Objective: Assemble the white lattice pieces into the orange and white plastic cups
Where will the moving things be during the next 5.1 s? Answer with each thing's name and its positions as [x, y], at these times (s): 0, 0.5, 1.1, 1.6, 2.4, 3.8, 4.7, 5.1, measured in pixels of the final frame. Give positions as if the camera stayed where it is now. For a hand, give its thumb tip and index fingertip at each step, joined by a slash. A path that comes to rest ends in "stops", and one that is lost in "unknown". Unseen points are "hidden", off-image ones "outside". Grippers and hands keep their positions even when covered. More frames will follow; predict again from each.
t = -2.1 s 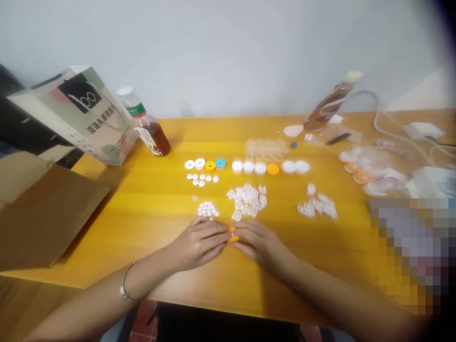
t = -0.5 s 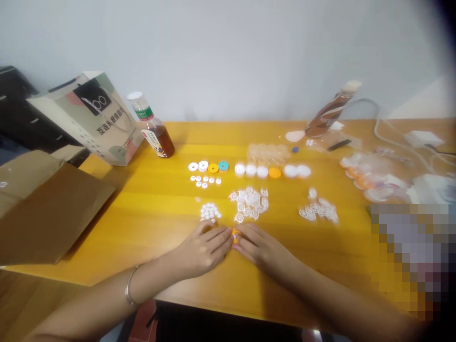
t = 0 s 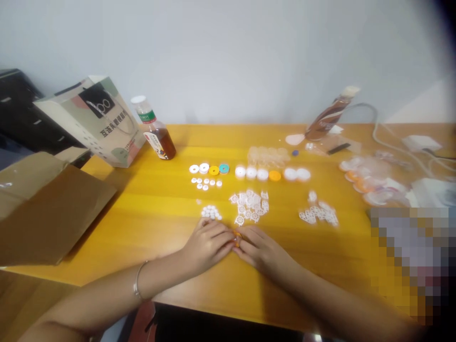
left hand: [233, 243]/[236, 239] [234, 240]/[237, 238] [207, 212]/[211, 209] [210, 212]/[211, 211] [213, 214]/[215, 212] [240, 226]/[238, 220] [238, 231]/[235, 222] [228, 214]/[228, 212]
right hand: [238, 247]/[234, 246] [238, 246]/[237, 241] [238, 241]/[237, 231] [239, 241]/[231, 225] [237, 240]/[232, 222] [239, 239]/[241, 220] [239, 243]/[239, 226] [239, 239]/[239, 225]

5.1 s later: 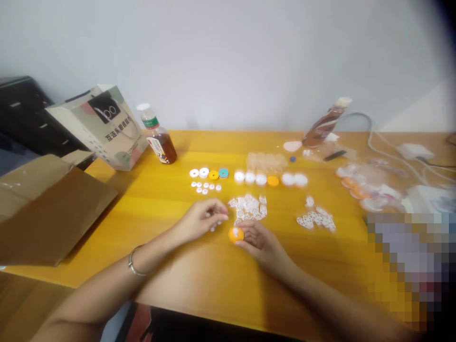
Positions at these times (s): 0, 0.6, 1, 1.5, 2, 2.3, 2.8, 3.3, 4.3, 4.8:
orange plastic cup: [237, 235] [238, 229] [240, 227] [241, 227] [241, 227] [242, 227] [241, 227] [239, 229] [251, 217] [256, 216]
small white plastic insert: [236, 231] [237, 225] [239, 223] [240, 223] [239, 223] [240, 223] [240, 223] [239, 225] [251, 214] [256, 213]
small white plastic insert: hidden hidden hidden [237, 228] [237, 228] [238, 228] [239, 230] [237, 232] [250, 221] [254, 219]
left hand: [227, 217]/[226, 215] [220, 219]/[223, 223] [223, 219]/[229, 219] [235, 229]/[239, 230] [237, 229]/[237, 229] [237, 229]/[235, 227] [239, 230]/[232, 221] [235, 221]/[234, 221] [233, 198]/[235, 197] [240, 180]/[243, 178]
right hand: [237, 242]/[237, 229] [240, 236]/[238, 223] [241, 234]/[241, 221] [240, 235]/[241, 221] [241, 235]/[242, 222] [242, 235]/[242, 221] [243, 235]/[243, 222] [242, 235]/[239, 222] [254, 223]/[252, 210] [255, 223]/[255, 208]

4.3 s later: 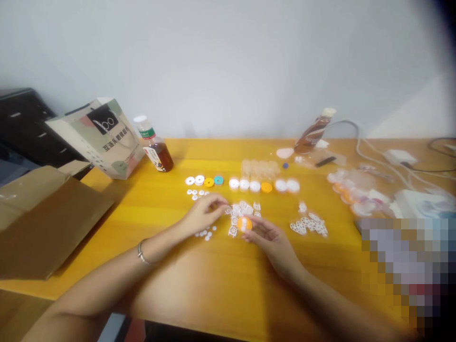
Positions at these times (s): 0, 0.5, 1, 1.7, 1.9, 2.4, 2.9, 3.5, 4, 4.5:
white plastic cup: [234, 183] [235, 184] [235, 184] [236, 210] [236, 212] [242, 219] [245, 224] [245, 227] stops
left hand: [227, 205]/[229, 205] [234, 187]/[237, 185] [235, 189]/[238, 185] [231, 211]/[237, 203] [232, 214]/[239, 205] [241, 224]/[248, 210] [243, 231]/[254, 216] [245, 236]/[251, 222] stops
right hand: [247, 231]/[245, 217] [248, 231]/[248, 215] [249, 229]/[248, 214] [249, 229]/[250, 215] [249, 230]/[250, 216] [248, 231]/[249, 218] [247, 233]/[248, 221] [247, 234]/[246, 222] [245, 238]/[247, 227] [245, 238]/[246, 226]

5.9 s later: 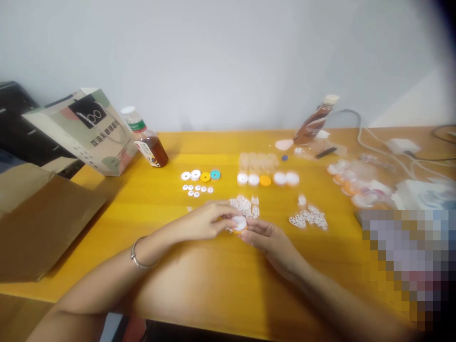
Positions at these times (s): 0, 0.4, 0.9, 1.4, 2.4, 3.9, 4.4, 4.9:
orange plastic cup: [241, 229] hidden hidden hidden [246, 222] [249, 222] stops
white plastic cup: [239, 223] [240, 227] [244, 227] [245, 224] [231, 268] stops
left hand: [239, 222]/[247, 223] [238, 229]/[249, 224] [241, 232]/[248, 220] [242, 232]/[251, 217] [239, 275]/[238, 261] [245, 228]/[250, 226] [245, 232]/[253, 229] [247, 227]/[249, 221]
right hand: [243, 235]/[237, 219] [243, 237]/[240, 220] [246, 236]/[245, 220] [247, 232]/[247, 214] [247, 230]/[249, 215] [253, 221]/[259, 223] stops

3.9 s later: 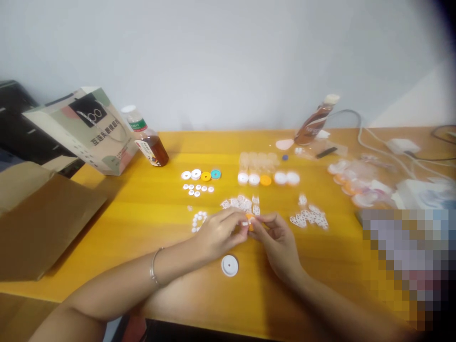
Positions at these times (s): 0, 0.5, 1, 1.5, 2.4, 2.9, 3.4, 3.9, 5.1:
white plastic cup: [229, 265] [229, 265] [229, 265] [229, 265] [231, 214] [239, 222] [239, 225] [240, 228] [236, 238]
small white plastic insert: hidden [253, 221] [252, 222] [250, 218] [254, 211] hidden hidden hidden hidden
left hand: [246, 227]/[250, 225] [246, 231]/[253, 228] [247, 226]/[249, 220] [248, 224]/[243, 219] [229, 220]/[239, 204] [236, 230]/[247, 214] [237, 231]/[249, 220] [236, 232]/[249, 222] [236, 250]/[246, 231]
right hand: [253, 220]/[259, 222] [257, 221]/[261, 223] [255, 221]/[261, 223] [249, 228]/[256, 220] [251, 221]/[256, 211] [246, 228]/[247, 217] [245, 232]/[241, 218] [244, 236]/[240, 220] [244, 241]/[240, 226]

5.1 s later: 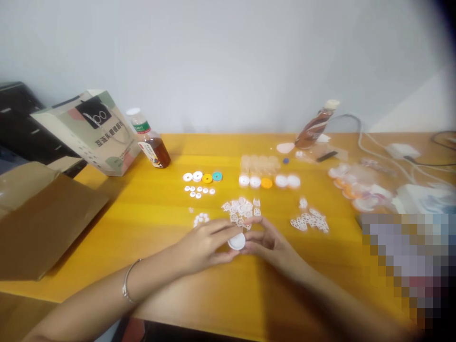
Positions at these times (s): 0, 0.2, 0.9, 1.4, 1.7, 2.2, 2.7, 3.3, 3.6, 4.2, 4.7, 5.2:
white plastic cup: [237, 240] [236, 257] [242, 266] stops
white lattice piece: [304, 203] [304, 203] [296, 203] [280, 208] [260, 215] [243, 223] [238, 222] [239, 225] [237, 227] stops
white lattice piece: hidden hidden hidden [233, 228] [233, 227] [230, 225] [230, 220] [229, 225] [232, 229] [231, 226] stops
left hand: [237, 252]/[247, 233] [236, 266]/[247, 250] [243, 282]/[249, 256] [232, 238]/[237, 228] [232, 236]/[234, 231] [227, 231]/[231, 228] [228, 222]/[232, 215] [228, 226]/[227, 225] [232, 230]/[229, 229] [229, 227]/[233, 221] [232, 226]/[235, 219] [233, 229]/[235, 220]
right hand: [245, 244]/[241, 229] [254, 231]/[251, 228] [294, 203]/[296, 205] [281, 208]/[278, 206] [260, 213]/[261, 210] [246, 217]/[248, 216] [242, 224]/[242, 220] [243, 224]/[245, 222] [241, 226]/[242, 223] [238, 230]/[237, 227] stops

